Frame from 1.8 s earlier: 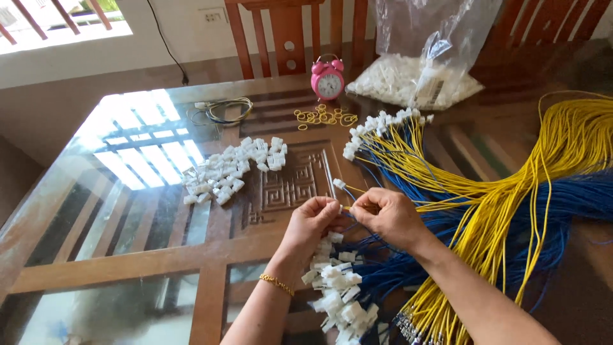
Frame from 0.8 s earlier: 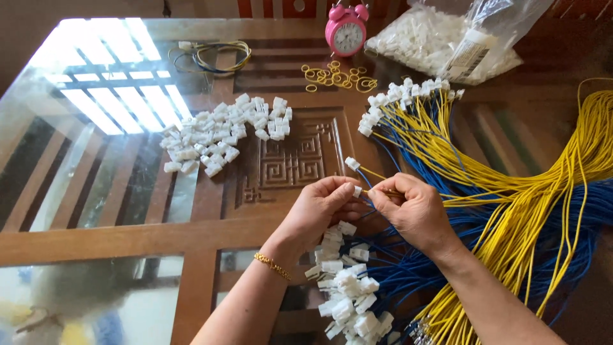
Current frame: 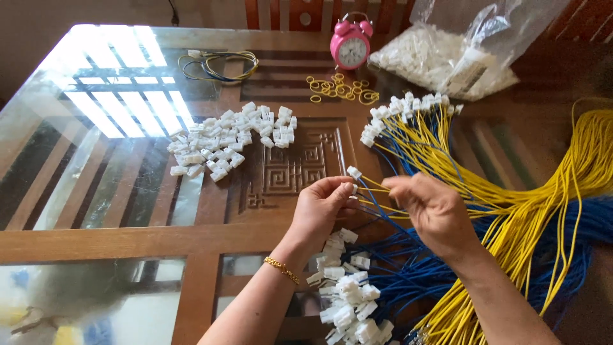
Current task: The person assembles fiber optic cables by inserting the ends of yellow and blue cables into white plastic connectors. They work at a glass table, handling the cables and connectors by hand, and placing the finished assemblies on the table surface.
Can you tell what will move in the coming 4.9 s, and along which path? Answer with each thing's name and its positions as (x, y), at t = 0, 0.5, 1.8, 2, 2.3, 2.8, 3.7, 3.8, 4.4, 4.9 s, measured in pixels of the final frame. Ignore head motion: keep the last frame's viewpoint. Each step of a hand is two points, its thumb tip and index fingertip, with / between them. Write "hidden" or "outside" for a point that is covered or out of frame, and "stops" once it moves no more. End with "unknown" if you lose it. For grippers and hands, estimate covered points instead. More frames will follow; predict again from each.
white plastic connector on blue cable: (353, 190) (348, 183) hidden hidden hidden hidden hidden hidden hidden (352, 177)
yellow cable with metal tip: (397, 192) hidden hidden hidden (391, 208) (387, 201) (382, 193) stops
left hand: (348, 182)/(350, 178) (341, 182)/(341, 167) (341, 181)/(349, 172) (345, 181)/(355, 175) (348, 182)/(350, 172) (351, 188)/(354, 177) stops
right hand: (394, 190)/(386, 194) (367, 222)/(368, 220) (365, 219)/(374, 218) (371, 206)/(381, 208) (380, 202)/(382, 202) (375, 211)/(374, 196) (386, 191)/(379, 190) (386, 191)/(382, 190) (378, 196)/(381, 195) (381, 195)/(384, 194)

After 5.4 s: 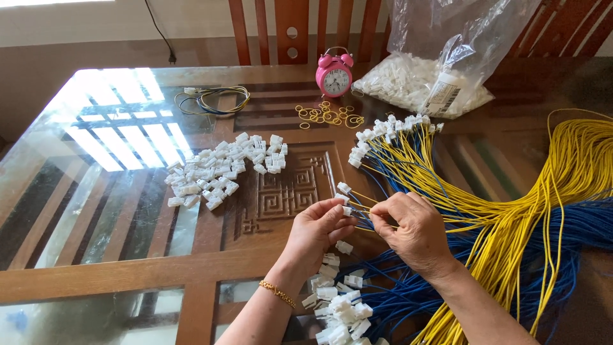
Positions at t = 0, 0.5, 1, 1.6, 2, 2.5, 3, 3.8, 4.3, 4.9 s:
white plastic connector on blue cable: (347, 211) (348, 211) (351, 214) (354, 216) (353, 217) (352, 216) (352, 217) (354, 220) (348, 206) (347, 198)
white plastic connector on blue cable: (344, 247) (344, 247) (344, 247) (344, 247) (344, 247) (344, 247) (344, 247) (344, 247) (344, 247) (355, 226)
yellow cable with metal tip: (370, 214) (371, 214) (370, 218) (373, 221) (373, 222) (373, 221) (374, 222) (378, 223) (379, 214) hidden
left hand: (342, 207)/(344, 201) (342, 207)/(345, 202) (346, 210)/(348, 204) (349, 211)/(351, 208) (350, 212)/(352, 209) (349, 212)/(350, 206) (348, 213)/(350, 207) (352, 218)/(353, 211) (345, 208)/(344, 195) (338, 203)/(344, 197)
right hand: (371, 213)/(373, 215) (372, 212)/(373, 214) (368, 216)/(371, 218) (367, 218)/(370, 219) (366, 216)/(370, 218) (365, 218)/(369, 219) (365, 221)/(369, 222) (365, 223)/(367, 226) (372, 228)/(374, 231) (373, 246)/(377, 252)

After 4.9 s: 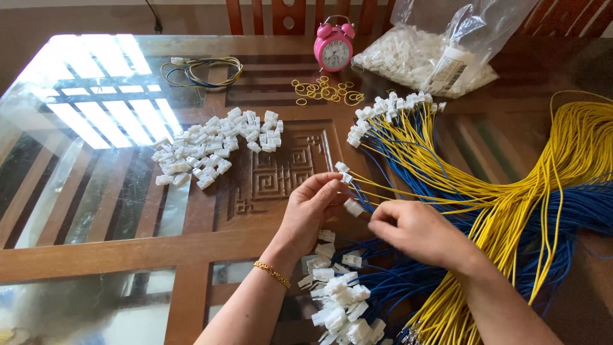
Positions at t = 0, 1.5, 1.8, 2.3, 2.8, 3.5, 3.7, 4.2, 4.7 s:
small bunch of yellow cables: hidden (439, 322) (439, 322) (439, 317) (455, 311) (419, 213) (401, 214) (389, 202) (388, 202)
left hand: (336, 183)/(342, 177) (353, 201)/(358, 199) stops
right hand: (372, 227)/(375, 233) (440, 310)/(434, 298) (442, 308)/(447, 303) (433, 315)/(431, 307) (455, 313)/(452, 308) (413, 220)/(415, 238) (389, 215)/(394, 229) (373, 200)/(376, 216) (369, 202)/(370, 211)

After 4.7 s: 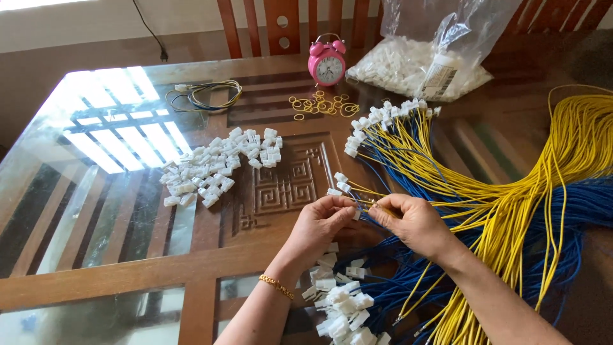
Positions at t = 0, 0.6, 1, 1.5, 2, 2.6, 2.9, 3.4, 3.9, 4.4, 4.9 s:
white plastic connector on blue cable: (355, 214) (352, 211) (354, 211) (356, 212) (358, 215) (353, 211) (337, 198) (335, 196) stops
small bunch of yellow cables: (385, 208) (388, 209) (389, 211) (386, 211) (384, 212) (393, 190) (377, 219) (373, 232) (380, 208) (380, 214) (385, 209)
left hand: (355, 209)/(357, 204) (347, 207)/(352, 201) (348, 208)/(352, 202) (352, 210)/(354, 204) (356, 213)/(358, 207) (353, 210)/(354, 203) (341, 202)/(341, 189) (331, 195)/(335, 188) (345, 203)/(350, 196) (353, 208)/(355, 201) (353, 210)/(357, 204)
right hand: (366, 209)/(368, 218) (372, 217)/(374, 217) (374, 217)/(377, 218) (371, 215)/(374, 217) (369, 214)/(369, 217) (377, 200)/(374, 200) (373, 225)/(368, 228) (361, 239)/(364, 238) (372, 213)/(369, 216) (369, 214)/(368, 223) (371, 213)/(368, 216)

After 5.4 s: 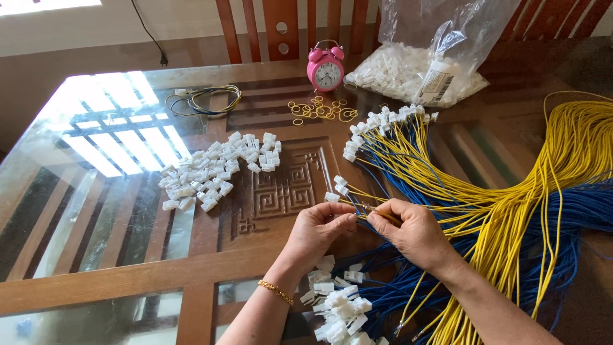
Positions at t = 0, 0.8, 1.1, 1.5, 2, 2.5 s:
left hand: (355, 216)/(356, 208) (342, 212)/(351, 202) stops

